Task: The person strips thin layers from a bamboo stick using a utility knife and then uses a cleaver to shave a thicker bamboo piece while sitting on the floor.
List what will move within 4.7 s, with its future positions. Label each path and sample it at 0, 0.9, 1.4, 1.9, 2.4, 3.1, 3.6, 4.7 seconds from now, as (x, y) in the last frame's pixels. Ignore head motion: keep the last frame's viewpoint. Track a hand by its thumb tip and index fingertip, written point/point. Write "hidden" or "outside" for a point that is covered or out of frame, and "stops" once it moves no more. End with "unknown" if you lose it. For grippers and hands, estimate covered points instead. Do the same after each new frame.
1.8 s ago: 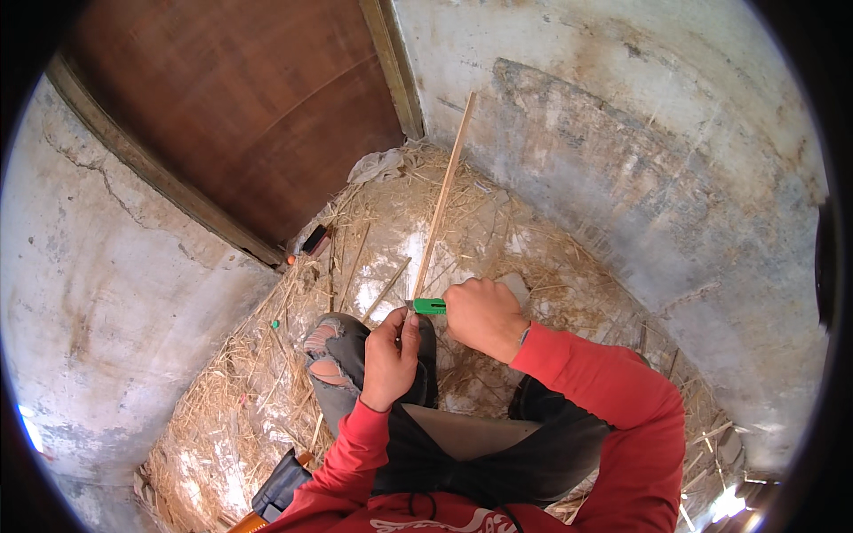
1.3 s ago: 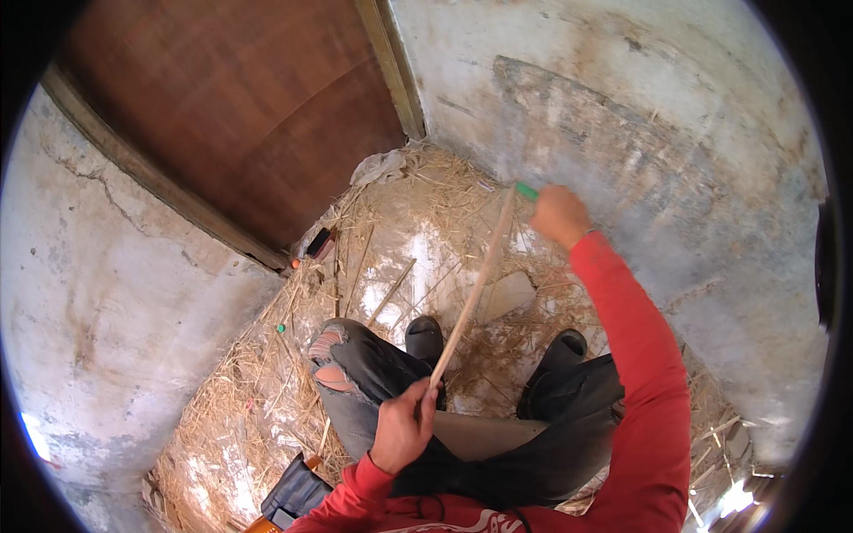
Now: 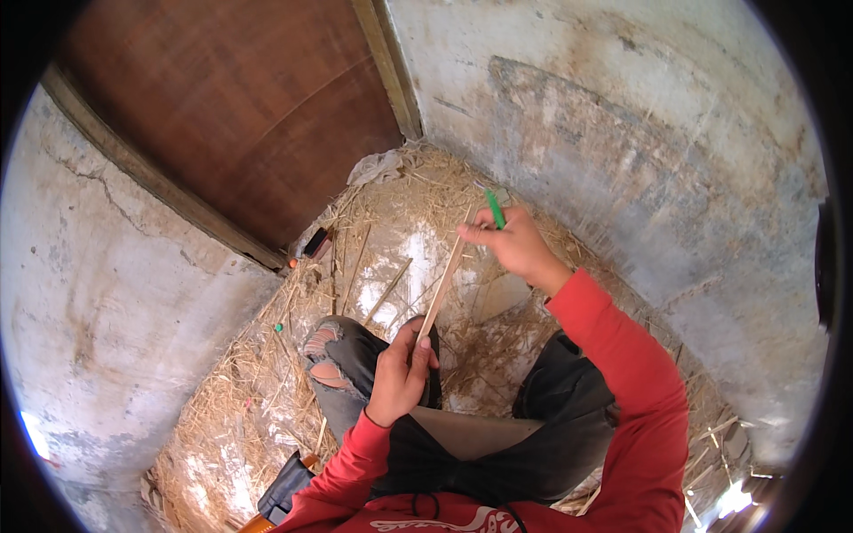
thin bamboo strip: (437, 296) (416, 280) (418, 304) (431, 296) (426, 292) (419, 303) (435, 298) (447, 240)
green utility knife: (497, 215) (438, 294) (539, 196) (476, 235) (449, 298) (527, 208) (487, 226) (466, 272)
left hand: (427, 339)/(429, 329) (408, 316)/(408, 321) (404, 350)/(408, 351) (419, 343)/(419, 341) (413, 337)/(410, 327) (400, 358)/(404, 348) (419, 351)/(425, 342) (419, 333)/(427, 320)
right hand: (464, 225)/(476, 240) (456, 292)/(462, 292) (531, 214)/(546, 218) (449, 240)/(460, 264) (466, 307)/(474, 304) (521, 224)/(538, 228) (456, 230)/(468, 252) (472, 287)/(481, 283)

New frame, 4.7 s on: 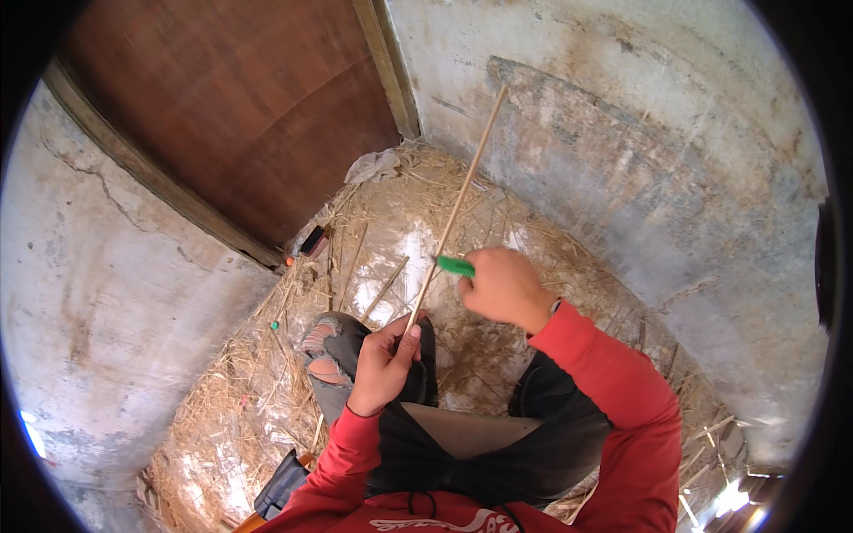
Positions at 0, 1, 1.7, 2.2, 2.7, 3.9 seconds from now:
thin bamboo strip: (445, 237) (453, 275) (431, 245) (495, 289) (470, 256) (429, 261)
green utility knife: (464, 269) (568, 181) (435, 315) (582, 188) (523, 204) (457, 259)
left hand: (417, 329)/(425, 316) (399, 373)/(398, 361) (417, 324)/(429, 332) (434, 393)/(443, 395) (441, 341)/(457, 338) (417, 335)/(413, 328)
right hand: (470, 283)/(479, 279) (567, 197)/(575, 198) (456, 323)/(460, 320) (579, 201)/(590, 205) (487, 217)/(488, 227) (474, 265)/(478, 264)

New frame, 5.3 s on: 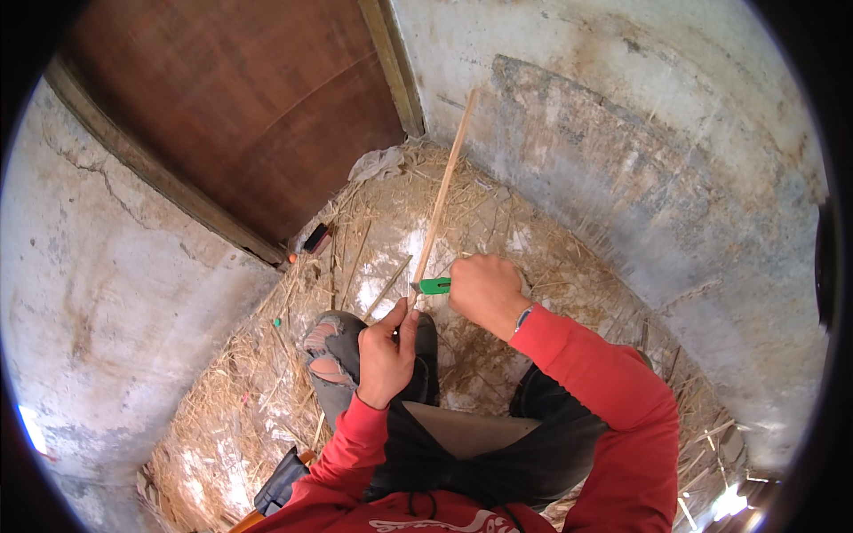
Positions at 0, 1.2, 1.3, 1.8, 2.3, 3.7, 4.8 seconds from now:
thin bamboo strip: (432, 237) (482, 265) (472, 256) (447, 231) (471, 318) (437, 254) (466, 266)
green utility knife: (444, 285) (549, 175) (532, 196) (451, 292) (539, 183) (458, 262) (526, 204)
left hand: (413, 315)/(402, 302) (426, 366)/(440, 357) (423, 354)/(433, 342) (422, 314)/(415, 298) (432, 386)/(433, 369) (406, 347)/(400, 331) (418, 371)/(421, 354)
right hand: (462, 290)/(468, 286) (521, 166)/(515, 196) (503, 201)/(512, 212) (466, 300)/(474, 296) (542, 206)/(548, 206) (475, 267)/(483, 265) (497, 216)/(507, 226)

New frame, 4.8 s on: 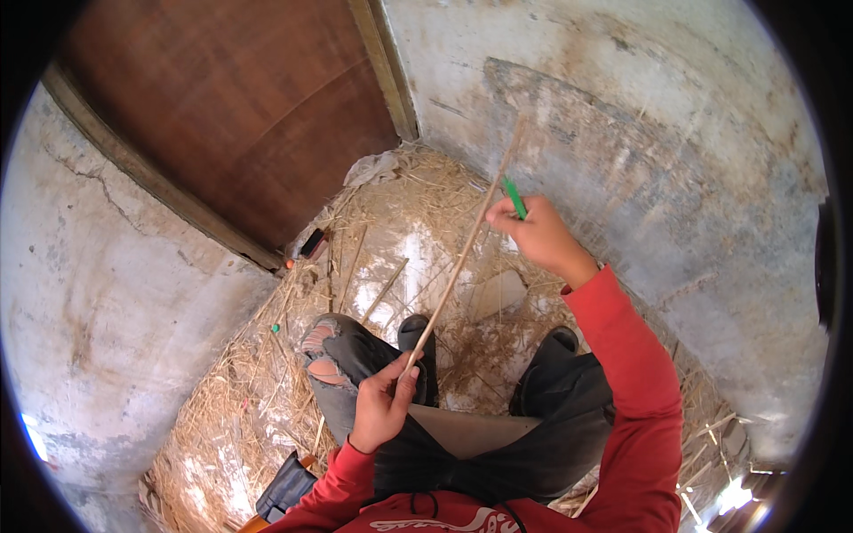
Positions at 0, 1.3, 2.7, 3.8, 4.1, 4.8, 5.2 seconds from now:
thin bamboo strip: (458, 266) (437, 325) (430, 239) (421, 245) (425, 252) (492, 343) (463, 290)
green utility knife: (517, 204) (522, 194) (443, 287) (466, 273) (432, 322) (587, 180) (558, 178)
left hand: (414, 371)/(417, 354) (414, 378)/(409, 363) (407, 338)/(400, 322) (394, 360)/(403, 340) (409, 347)/(413, 329) (418, 442)/(427, 428) (403, 413)/(405, 393)
right hand: (488, 216)/(498, 226) (532, 205)/(536, 206) (460, 284)/(466, 284) (477, 287)/(482, 283) (453, 329)/(458, 326) (584, 196)/(597, 193) (522, 177)/(532, 198)

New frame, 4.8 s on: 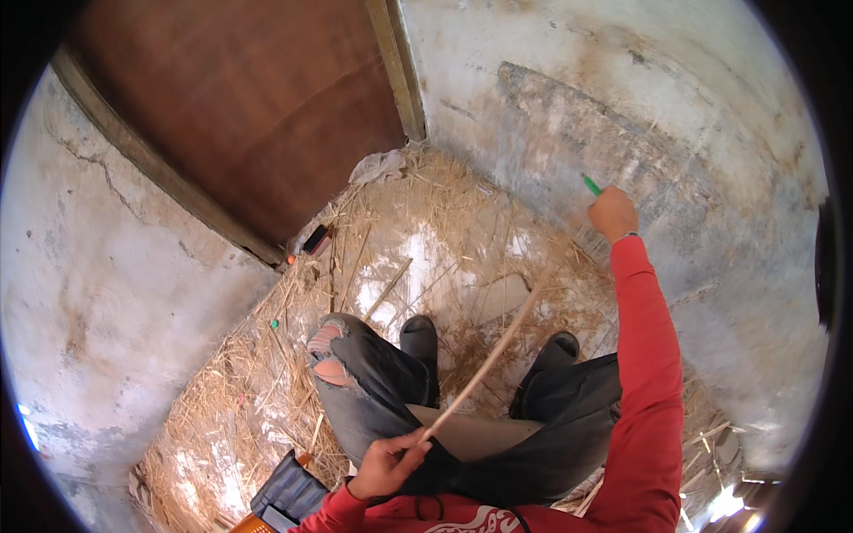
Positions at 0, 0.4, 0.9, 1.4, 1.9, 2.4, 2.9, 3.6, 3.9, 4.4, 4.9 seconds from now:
thin bamboo strip: (500, 346) (476, 293) (484, 295) (444, 265) (447, 274) (423, 308) (431, 260) (437, 260) (438, 260) (466, 292) (480, 279)
green utility knife: (596, 189) (572, 186) (575, 189) (469, 293) (468, 282) (543, 204) (447, 305) (458, 307) (456, 296) (573, 183) (544, 194)
left hand: (424, 444)/(433, 430) (410, 415)/(412, 395) (415, 411)/(423, 397) (424, 328)/(426, 326) (418, 348)/(416, 340) (406, 362)/(405, 351) (420, 332)/(416, 324) (422, 327)/(426, 321) (425, 335)/(424, 326) (436, 376)/(440, 368) (447, 372)/(450, 351)
right hand: (593, 205)/(606, 202) (538, 183)/(546, 204) (540, 182)/(538, 200) (476, 304)/(483, 298) (488, 287)/(492, 288) (544, 224)/(550, 224) (465, 302)/(469, 303) (473, 315)/(475, 306) (470, 299)/(474, 298) (551, 192)/(559, 198) (508, 192)/(505, 208)

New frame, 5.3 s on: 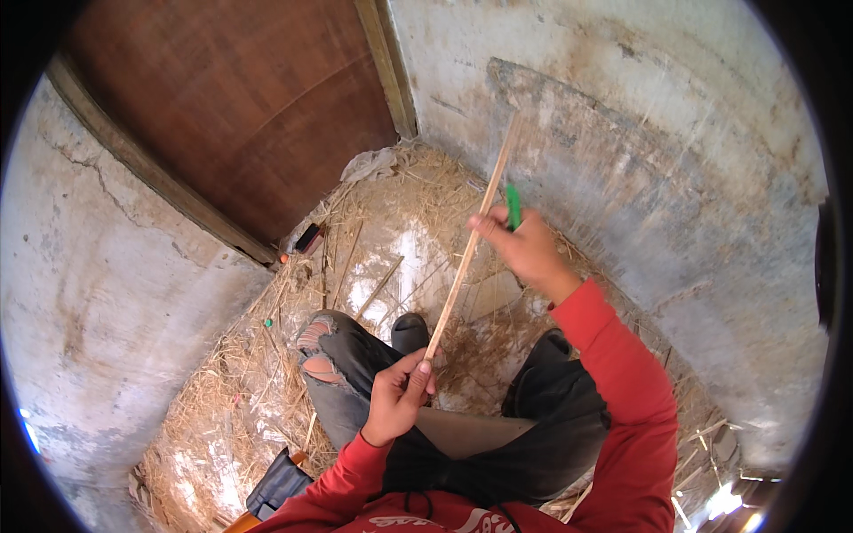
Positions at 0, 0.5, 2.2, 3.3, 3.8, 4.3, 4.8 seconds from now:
thin bamboo strip: (464, 266) (441, 246) (480, 277) (482, 316) (417, 251) (345, 258) (329, 345)
green utility knife: (514, 213) (483, 248) (550, 199) (579, 184) (580, 185) (669, 262) (607, 440)
left hand: (427, 365)/(439, 350) (413, 352)/(417, 334) (424, 380)/(445, 375) (415, 422)/(412, 405) (371, 367)/(393, 360) (319, 325)/(315, 312) (351, 398)/(348, 378)
right hand: (475, 221)/(477, 234) (459, 258)/(472, 262) (515, 189)/(502, 207) (578, 200)/(586, 199) (570, 200)/(582, 209) (639, 258)/(647, 281) (593, 440)/(595, 447)

